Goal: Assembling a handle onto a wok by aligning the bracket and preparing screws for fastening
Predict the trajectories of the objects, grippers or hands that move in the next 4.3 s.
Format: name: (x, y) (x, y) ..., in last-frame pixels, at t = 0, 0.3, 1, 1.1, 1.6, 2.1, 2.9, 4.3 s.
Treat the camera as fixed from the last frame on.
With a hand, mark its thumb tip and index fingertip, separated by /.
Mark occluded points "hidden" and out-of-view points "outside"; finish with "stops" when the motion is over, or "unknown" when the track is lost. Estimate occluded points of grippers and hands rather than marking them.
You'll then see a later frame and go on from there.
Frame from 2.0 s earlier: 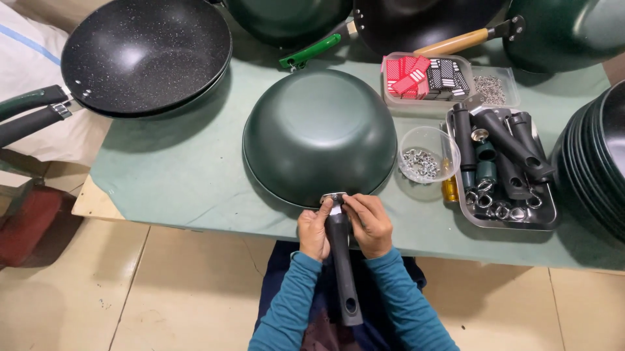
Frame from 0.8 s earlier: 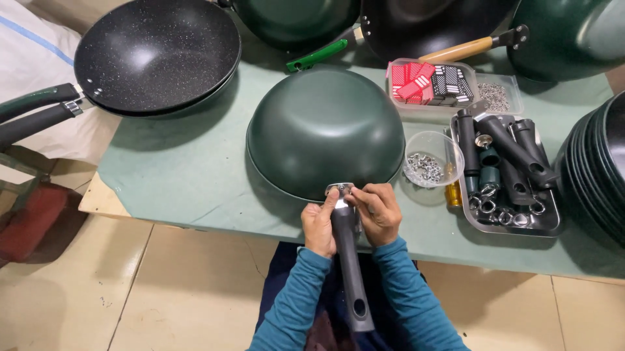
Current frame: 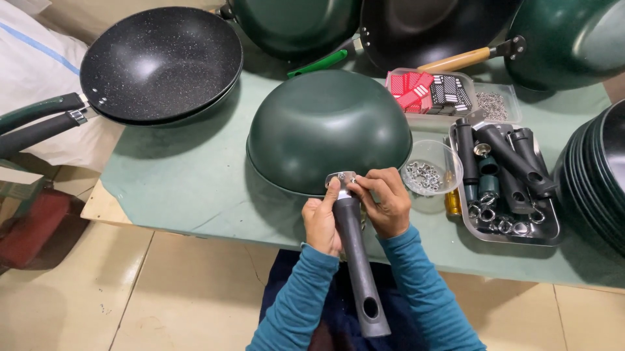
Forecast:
left hand: (338, 183)/(340, 194) (340, 181)/(341, 187) (342, 181)/(342, 183) (340, 181)/(341, 185) (339, 185)/(339, 187) (342, 181)/(342, 179) (342, 180)/(342, 190) (343, 179)/(344, 185)
right hand: (351, 181)/(358, 177) (353, 182)/(359, 176) (361, 181)/(366, 177) (362, 177)/(367, 174) (361, 181)/(358, 183) (360, 179)/(358, 176) (352, 186)/(358, 175) (363, 183)/(357, 177)

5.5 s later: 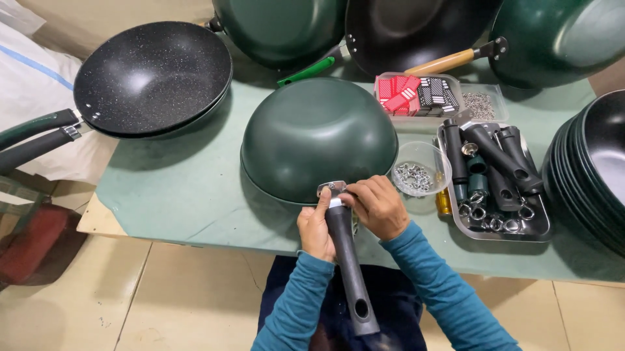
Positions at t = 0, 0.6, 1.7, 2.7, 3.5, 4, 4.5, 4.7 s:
black wok handle with metal bracket: (348, 259) (342, 262) (335, 265) (331, 266) (331, 265) (333, 265) stops
right hand: (340, 193)/(344, 186) (339, 198)/(340, 194) (335, 207)/(339, 205) stops

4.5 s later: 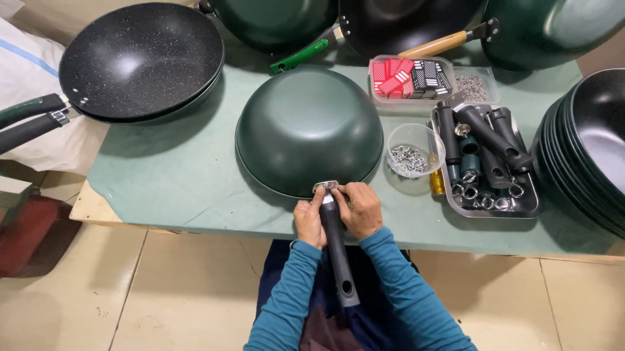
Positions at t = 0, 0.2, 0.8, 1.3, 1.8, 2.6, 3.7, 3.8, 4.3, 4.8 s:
black wok handle with metal bracket: (336, 245) (337, 245) (341, 245) (365, 247) stops
left hand: (322, 188)/(321, 186) (322, 187)/(319, 188) (332, 211)/(307, 198) (397, 155)/(408, 152) (392, 143)/(387, 143) (390, 136)/(386, 134) (398, 134)/(397, 130) (401, 133)/(400, 129) (407, 143)/(407, 138) (409, 140)/(411, 135)
right hand: (332, 190)/(339, 190) (332, 190)/(339, 191) (336, 194)/(343, 198) (405, 150)/(406, 149) (405, 148)/(407, 151) (403, 148)/(405, 154) (411, 136)/(410, 134) (414, 135)/(415, 131) (418, 143)/(419, 138) (424, 144)/(423, 135)

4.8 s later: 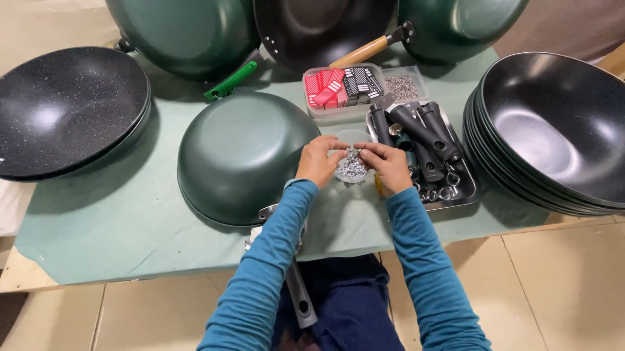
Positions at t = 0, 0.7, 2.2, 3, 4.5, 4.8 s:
small silver screw: (355, 147) (361, 145) (373, 145) (302, 195) hidden hidden
left hand: (345, 151)/(347, 146) (344, 156)/(344, 151) (355, 163)/(352, 160) (244, 228)/(242, 230) (257, 211)/(243, 207) (259, 209)/(246, 206)
right hand: (361, 153)/(358, 144) (361, 148)/(362, 141) (378, 143)/(371, 141) (305, 196)/(301, 188) (296, 229)/(289, 223) (310, 224)/(304, 223)

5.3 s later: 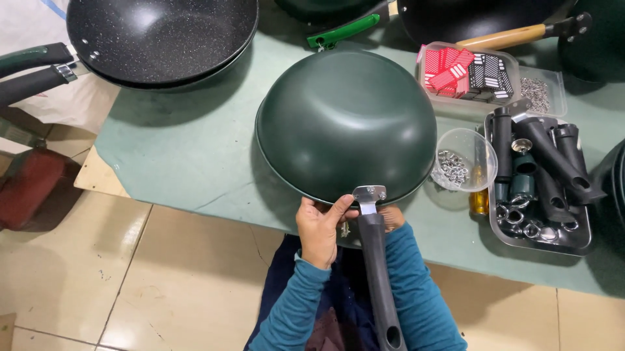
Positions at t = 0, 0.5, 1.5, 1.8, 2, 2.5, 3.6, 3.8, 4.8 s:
left hand: (350, 196)/(332, 186) (348, 199)/(330, 190) (348, 195)/(324, 181) (349, 194)/(326, 180) (349, 191)/(327, 179) (348, 186)/(331, 174) stops
right hand: (373, 211)/(365, 210) (373, 196)/(361, 199) (422, 219)/(406, 206) (402, 202)/(391, 190) (370, 204)/(363, 189) (364, 188)/(348, 181) (355, 189)/(360, 188) (356, 190)/(359, 188) (362, 188)/(359, 192)

